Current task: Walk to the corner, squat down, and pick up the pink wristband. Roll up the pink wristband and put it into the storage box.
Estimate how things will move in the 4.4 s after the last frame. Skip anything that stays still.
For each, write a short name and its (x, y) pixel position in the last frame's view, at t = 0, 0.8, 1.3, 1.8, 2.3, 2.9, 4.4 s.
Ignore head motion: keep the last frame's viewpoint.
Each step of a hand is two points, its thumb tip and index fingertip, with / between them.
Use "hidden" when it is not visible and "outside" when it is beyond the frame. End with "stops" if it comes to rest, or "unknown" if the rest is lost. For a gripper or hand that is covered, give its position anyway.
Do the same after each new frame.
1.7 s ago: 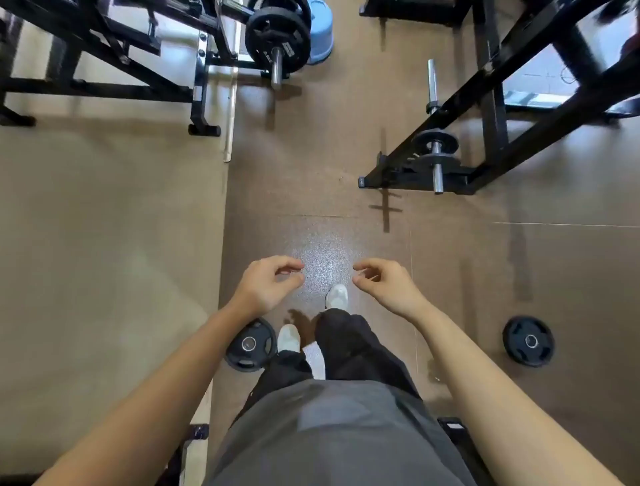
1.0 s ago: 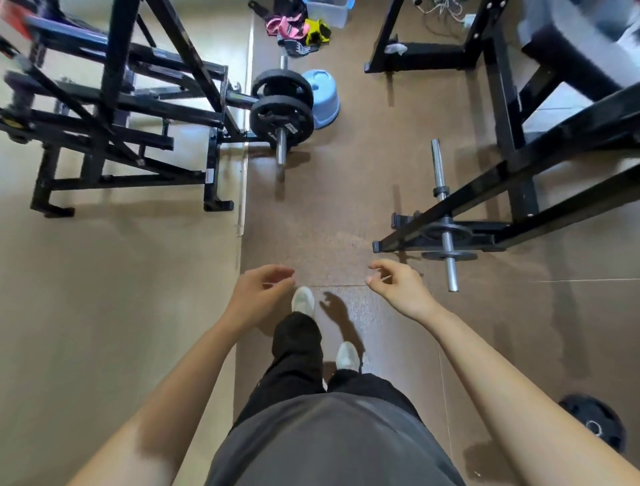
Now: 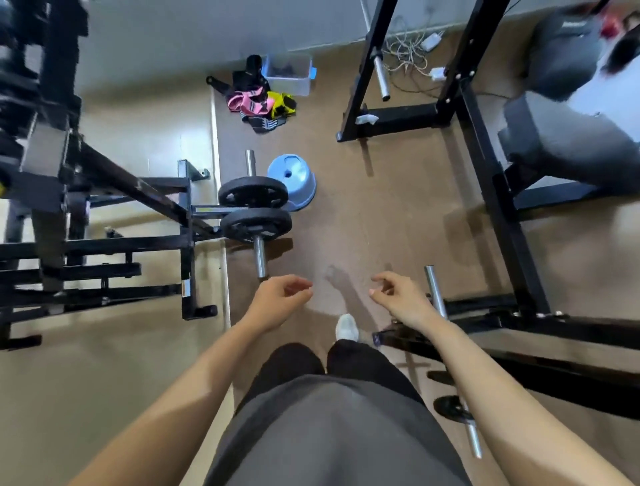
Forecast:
pink wristband with black velcro: (249, 95) (249, 95) (249, 95) (249, 95) (249, 95) (249, 95) (241, 68)
left hand: (309, 291)/(311, 284) (307, 96)/(307, 94) (302, 12)/(304, 9) outside outside (218, 8)/(220, 12) (236, 55)/(235, 55)
right hand: (372, 294)/(373, 282) (371, 90)/(373, 89) outside/(353, 1) outside outside outside/(256, 1) (248, 70)/(246, 56)

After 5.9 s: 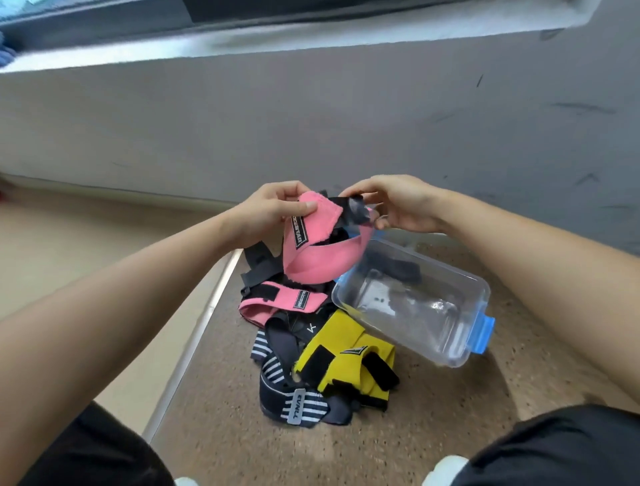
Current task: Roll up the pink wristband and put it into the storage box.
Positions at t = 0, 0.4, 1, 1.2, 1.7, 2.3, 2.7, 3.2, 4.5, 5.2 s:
pink wristband with black velcro: (322, 240) (320, 248) (315, 281) (237, 320) (261, 275) (352, 299) (346, 282) (325, 267) (340, 243) (347, 285)
pink wristband with black velcro: (282, 302) (282, 302) (282, 302) (282, 302) (282, 302) (289, 301) (272, 292) (230, 265) (281, 266) (218, 285)
left hand: (318, 212)/(311, 209) (291, 211)/(292, 208) (241, 206)/(237, 206) (184, 173)/(200, 166) (193, 167)/(189, 186) (281, 306)/(284, 282) (272, 274)/(267, 279) (227, 207)/(223, 213) (296, 228)/(281, 233) (251, 240)/(220, 222)
right hand: (359, 194)/(341, 202) (350, 219)/(353, 219) (385, 221)/(392, 225) (356, 286)/(346, 257) (299, 289)/(296, 286) (370, 279)/(353, 267) (359, 260)/(346, 244) (334, 234)/(338, 215) (345, 225)/(343, 184) (341, 165)/(326, 198)

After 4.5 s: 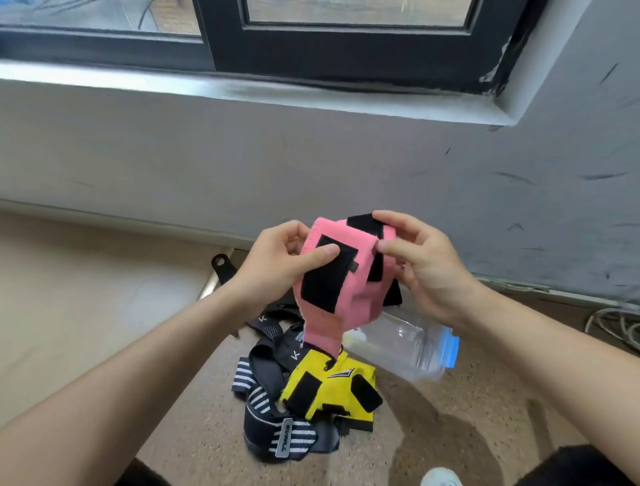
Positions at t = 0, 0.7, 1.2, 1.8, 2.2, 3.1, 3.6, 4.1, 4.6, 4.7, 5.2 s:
pink wristband with black velcro: (378, 263) (420, 278) (427, 294) (408, 282) (406, 275) (424, 264) (402, 259) (369, 213) (360, 217) (363, 215) (346, 242)
pink wristband with black velcro: (330, 281) (453, 327) (427, 316) (379, 312) (365, 309) (382, 298) (314, 331) (333, 319) (339, 314) (342, 315) (408, 318)
left hand: (336, 251)/(317, 255) (354, 251)/(326, 237) (365, 293)/(340, 288) (365, 258)/(360, 222) (368, 283)/(365, 247) (334, 247)/(326, 250) (297, 195)/(293, 202) (323, 213)/(315, 217) (334, 224)/(320, 228) (335, 220)/(316, 228) (300, 196)/(304, 181)
right hand: (374, 249)/(372, 217) (428, 202)/(391, 225) (399, 262)/(389, 268) (378, 258)/(379, 264) (384, 234)/(387, 246) (408, 215)/(413, 221) (416, 216)/(409, 191) (362, 218)/(356, 168) (356, 234)/(342, 203) (361, 230)/(345, 200) (389, 214)/(367, 158)

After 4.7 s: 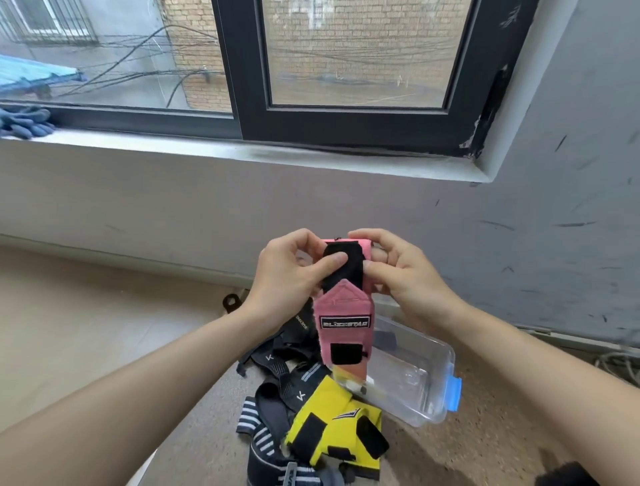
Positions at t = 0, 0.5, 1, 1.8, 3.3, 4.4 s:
pink wristband with black velcro: (362, 253) (349, 273) (353, 293) (351, 299) (356, 277) (375, 265)
pink wristband with black velcro: (344, 316) (386, 311) (401, 385) (417, 406) (368, 381) (373, 366)
left hand: (340, 256)/(324, 262) (313, 237)/(315, 225) (347, 283)/(348, 276) (301, 247)/(298, 256) (347, 246)/(353, 244) (368, 237)/(371, 245)
right hand: (361, 265)/(348, 241) (383, 251)/(364, 209) (384, 259)/(361, 238) (374, 307)/(388, 311) (358, 276)/(351, 236) (380, 275)/(379, 243)

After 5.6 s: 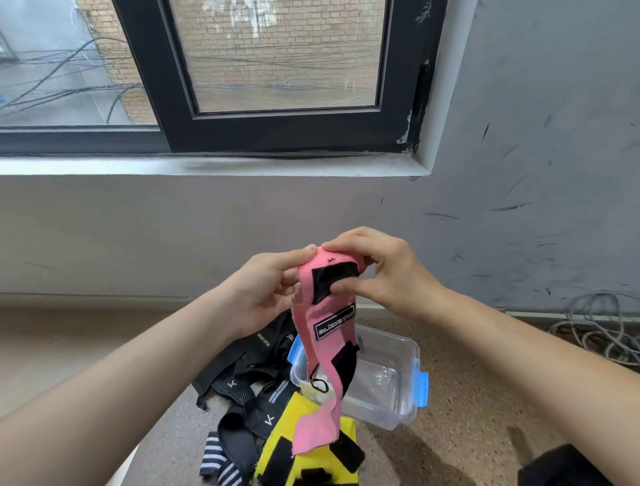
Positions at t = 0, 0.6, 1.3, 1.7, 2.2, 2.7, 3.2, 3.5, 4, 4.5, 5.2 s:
pink wristband with black velcro: (322, 267) (315, 262) (306, 258) hidden hidden hidden hidden hidden hidden hidden hidden
pink wristband with black velcro: (332, 346) (329, 333) (329, 316) (325, 308) (324, 295) (328, 287) (324, 287) (321, 271) (323, 278) (310, 269) (323, 267)
left hand: (321, 255)/(325, 264) (331, 284)/(340, 246) (320, 250)/(324, 229) (337, 296)/(336, 241) (315, 247)/(311, 234) (329, 281)/(316, 226) (323, 300)/(329, 245) (322, 274)/(316, 229) (326, 293)/(315, 213) (327, 273)/(308, 212) (320, 279)/(314, 215)
right hand: (333, 287)/(324, 248) (343, 263)/(341, 249) (336, 284)/(335, 232) (344, 273)/(334, 238) (335, 295)/(336, 218) (332, 277)/(333, 233) (333, 280)/(335, 219) (329, 294)/(324, 227) (336, 268)/(333, 233) (325, 277)/(337, 202) (325, 275)/(327, 216)

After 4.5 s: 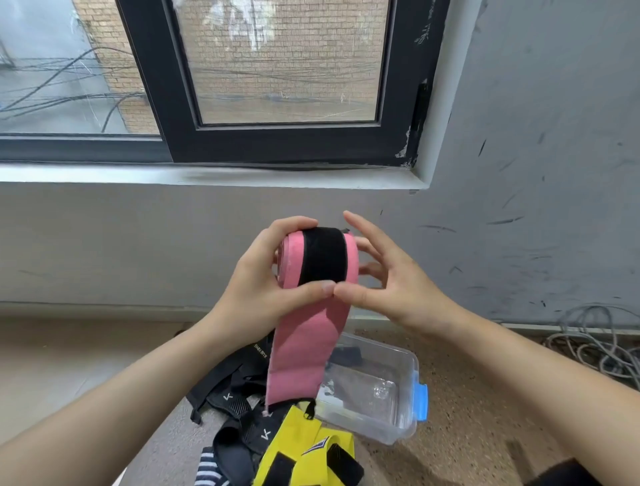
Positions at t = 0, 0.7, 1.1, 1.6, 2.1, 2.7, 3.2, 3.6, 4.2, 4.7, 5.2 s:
pink wristband with black velcro: hidden hidden hidden hidden hidden (306, 266) (310, 279) (309, 300) (328, 358) hidden hidden
pink wristband with black velcro: (316, 281) (330, 279) (332, 282) (339, 279) (340, 294) (339, 281) (340, 290) (333, 311) (344, 356) (340, 348) (345, 359)
left hand: (334, 286)/(315, 224) (328, 291)/(321, 228) (333, 298)/(327, 244) (334, 277)/(324, 227) (336, 316)/(340, 247) (341, 293)/(322, 224) (336, 321)/(337, 250) (340, 321)/(321, 279) (349, 374)/(331, 343) (346, 369)/(322, 350) (317, 369)/(308, 349)
right hand: (332, 289)/(343, 215) (332, 287)/(333, 228) (342, 280)/(338, 225) (337, 302)/(337, 235) (352, 278)/(338, 244) (336, 306)/(334, 242) (349, 307)/(332, 267) (342, 325)/(338, 287) (382, 370)/(380, 334) (333, 362)/(346, 340) (341, 380)/(352, 348)

